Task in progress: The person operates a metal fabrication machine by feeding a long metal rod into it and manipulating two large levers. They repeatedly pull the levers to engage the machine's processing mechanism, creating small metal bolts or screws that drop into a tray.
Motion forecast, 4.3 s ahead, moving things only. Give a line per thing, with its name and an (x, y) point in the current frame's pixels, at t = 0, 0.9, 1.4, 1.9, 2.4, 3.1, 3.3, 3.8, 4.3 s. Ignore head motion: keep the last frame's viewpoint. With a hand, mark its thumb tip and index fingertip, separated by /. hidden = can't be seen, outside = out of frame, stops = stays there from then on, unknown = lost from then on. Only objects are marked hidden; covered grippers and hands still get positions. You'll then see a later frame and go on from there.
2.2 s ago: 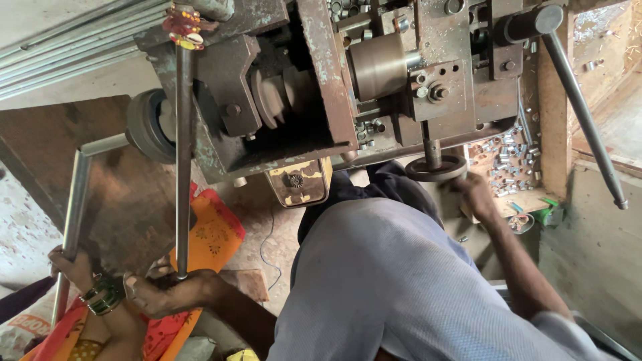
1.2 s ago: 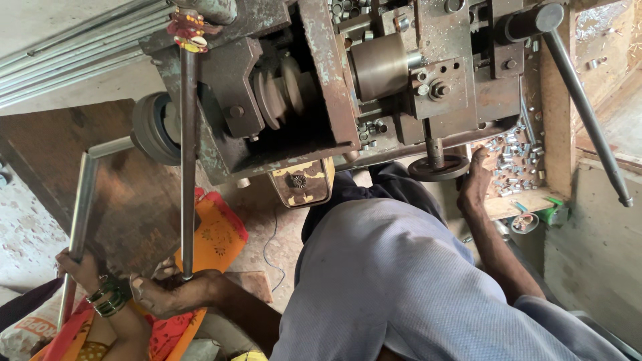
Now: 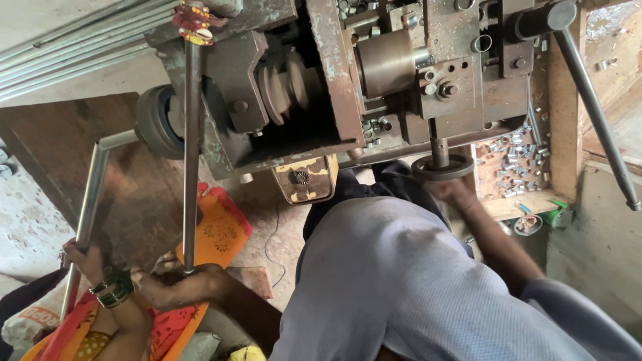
left hand: (136, 277)/(144, 262) (149, 262)/(143, 259) (160, 260)/(138, 268) (151, 269)/(145, 254) (188, 259)/(164, 276) (169, 264)/(144, 270) (134, 282)/(145, 258) (138, 283)/(164, 267) (139, 282)/(148, 265)
right hand: (430, 178)/(424, 178) (493, 153)/(474, 182) (492, 151)/(472, 180) (460, 172)/(456, 178) (434, 176)/(427, 171) (459, 186)/(452, 187) (426, 187)/(419, 179) (494, 158)/(472, 184) (495, 153)/(466, 176)

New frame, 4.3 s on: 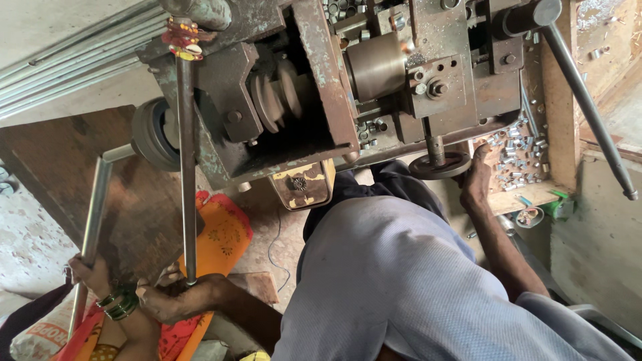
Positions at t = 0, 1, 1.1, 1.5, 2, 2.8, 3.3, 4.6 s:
left hand: (138, 295)/(146, 277) (179, 278)/(158, 288) (165, 291)/(156, 279) (173, 267)/(142, 292) (167, 271)/(141, 287) (168, 264)/(139, 286) (173, 266)/(140, 285) (178, 259)/(144, 287)
right hand: (489, 146)/(462, 170) (433, 174)/(419, 162) (433, 172)/(419, 166) (452, 169)/(444, 168) (488, 146)/(464, 168) (438, 168)/(434, 185) (423, 195)/(414, 197) (489, 150)/(463, 173)

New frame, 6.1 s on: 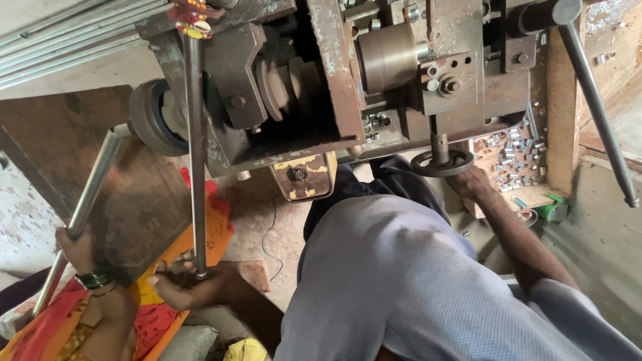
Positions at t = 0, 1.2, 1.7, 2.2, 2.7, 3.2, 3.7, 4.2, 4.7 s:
left hand: (153, 281)/(175, 266) (165, 268)/(140, 275) (164, 263)/(135, 282) (170, 263)/(149, 277) (147, 287)/(151, 264) (163, 257)/(137, 276) (169, 254)/(138, 278) (159, 262)/(134, 278) (176, 255)/(147, 277)
right hand: (440, 174)/(437, 163) (500, 145)/(469, 165) (499, 145)/(474, 170) (465, 173)/(456, 173) (427, 166)/(423, 162) (422, 179)/(420, 170) (498, 144)/(472, 164) (496, 148)/(472, 176) (465, 176)/(454, 181)

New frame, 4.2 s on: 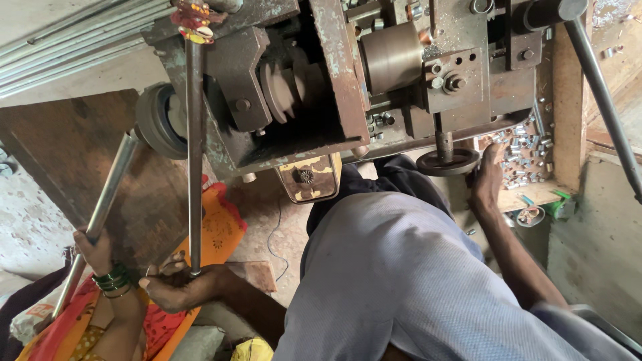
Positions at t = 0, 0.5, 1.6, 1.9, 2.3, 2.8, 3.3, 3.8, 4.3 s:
left hand: (161, 263)/(136, 280) (178, 257)/(149, 278) (176, 260)/(149, 278) (176, 258)/(149, 281) (175, 255)/(143, 283) (169, 256)/(141, 280) (181, 270)/(158, 283) (171, 258)/(140, 282) (175, 257)/(149, 282)
right hand: (498, 147)/(475, 175) (467, 175)/(456, 180) (440, 177)/(435, 187) (495, 148)/(464, 159) (497, 145)/(470, 162) (416, 173)/(418, 174) (414, 174)/(416, 177) (450, 186)/(441, 191) (490, 156)/(463, 164)

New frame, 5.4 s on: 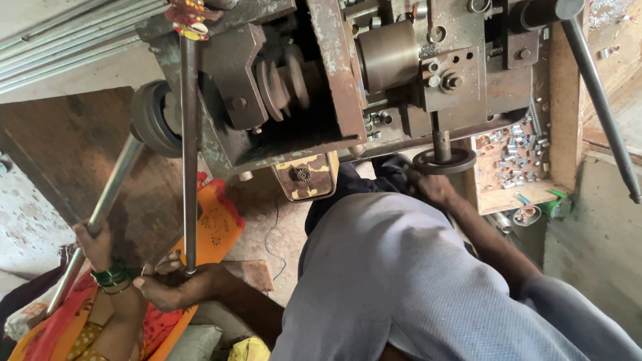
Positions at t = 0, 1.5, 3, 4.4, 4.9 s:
long steel lever with red and yellow ornament: (190, 151) (205, 154) (199, 152) (195, 153) (203, 151)
left hand: (158, 264)/(134, 279) (164, 287)/(184, 262) (163, 266)/(144, 278) (168, 260)/(143, 278) (189, 257)/(163, 283)
right hand: (409, 168)/(416, 175) (444, 165)/(442, 159) (501, 153)/(468, 164) (458, 162)/(449, 171) (448, 168)/(438, 160)

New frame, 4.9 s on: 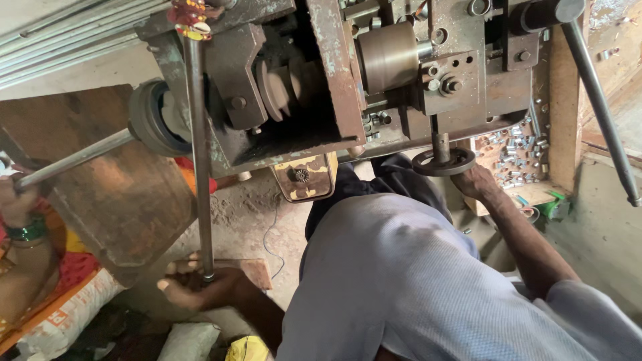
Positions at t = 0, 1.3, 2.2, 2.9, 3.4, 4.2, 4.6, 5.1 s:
left hand: (187, 260)/(162, 286) (159, 272)/(162, 270) (169, 255)/(141, 278) (171, 256)/(143, 284) (167, 263)/(138, 284) (172, 268)/(150, 286) (168, 265)/(147, 284) (181, 261)/(153, 285)
right hand: (446, 168)/(436, 160) (499, 146)/(467, 168) (462, 186)/(449, 189) (450, 189)/(441, 190) (478, 158)/(457, 162) (485, 155)/(463, 158) (462, 168)/(455, 177) (437, 164)/(429, 163)

